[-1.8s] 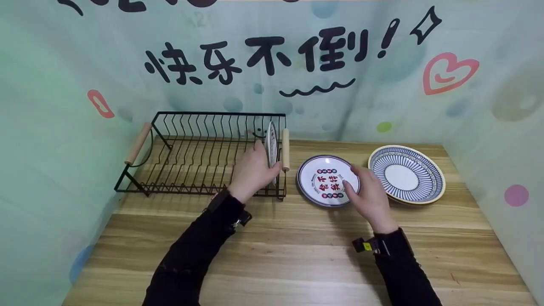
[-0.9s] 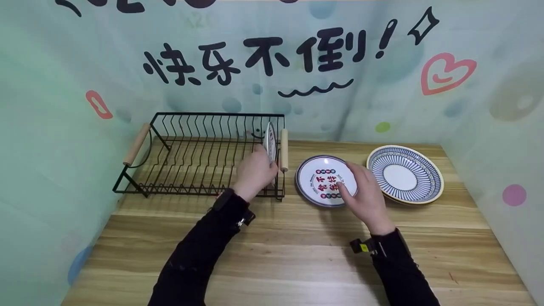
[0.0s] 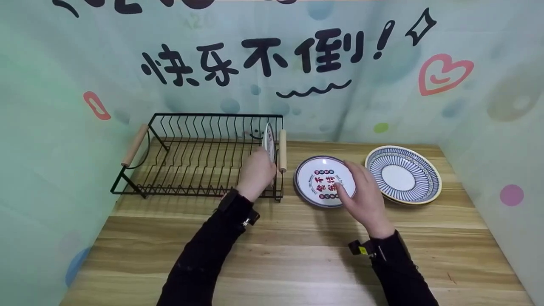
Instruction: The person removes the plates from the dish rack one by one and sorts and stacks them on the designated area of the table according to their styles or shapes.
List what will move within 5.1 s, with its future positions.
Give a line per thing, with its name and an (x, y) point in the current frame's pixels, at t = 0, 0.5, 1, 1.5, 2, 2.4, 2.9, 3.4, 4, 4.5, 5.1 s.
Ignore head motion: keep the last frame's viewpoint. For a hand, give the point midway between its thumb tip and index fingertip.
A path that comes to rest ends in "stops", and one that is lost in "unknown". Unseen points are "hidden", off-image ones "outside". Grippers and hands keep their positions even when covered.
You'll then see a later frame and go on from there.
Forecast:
white plate with orange sunburst pattern: (269, 145) (269, 146) (264, 145) (257, 138) (254, 129) (256, 127) (267, 135) (275, 143) (285, 148) (298, 159) (312, 170)
left hand: (267, 155) (266, 154) (255, 146) (244, 140) (237, 138) (236, 139) (244, 145) (250, 153) (258, 155) (270, 164) (282, 167)

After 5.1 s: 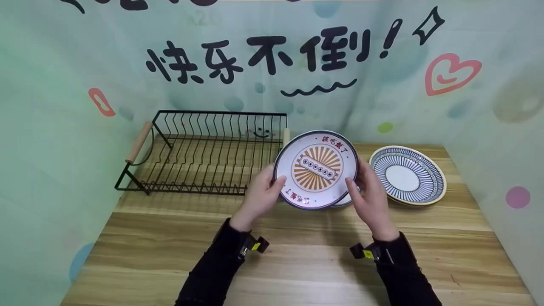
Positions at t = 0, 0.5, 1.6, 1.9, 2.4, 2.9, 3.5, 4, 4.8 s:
white plate with orange sunburst pattern: (316, 169) (318, 172) (327, 167) (332, 165) (334, 166) (333, 170) (335, 174) (334, 177) (337, 178)
left hand: (286, 166) (287, 168) (286, 165) (281, 163) (276, 161) (272, 159) (267, 158) (264, 157) (261, 155)
right hand: (350, 162) (352, 165) (362, 164) (365, 163) (366, 165) (365, 169) (364, 171) stops

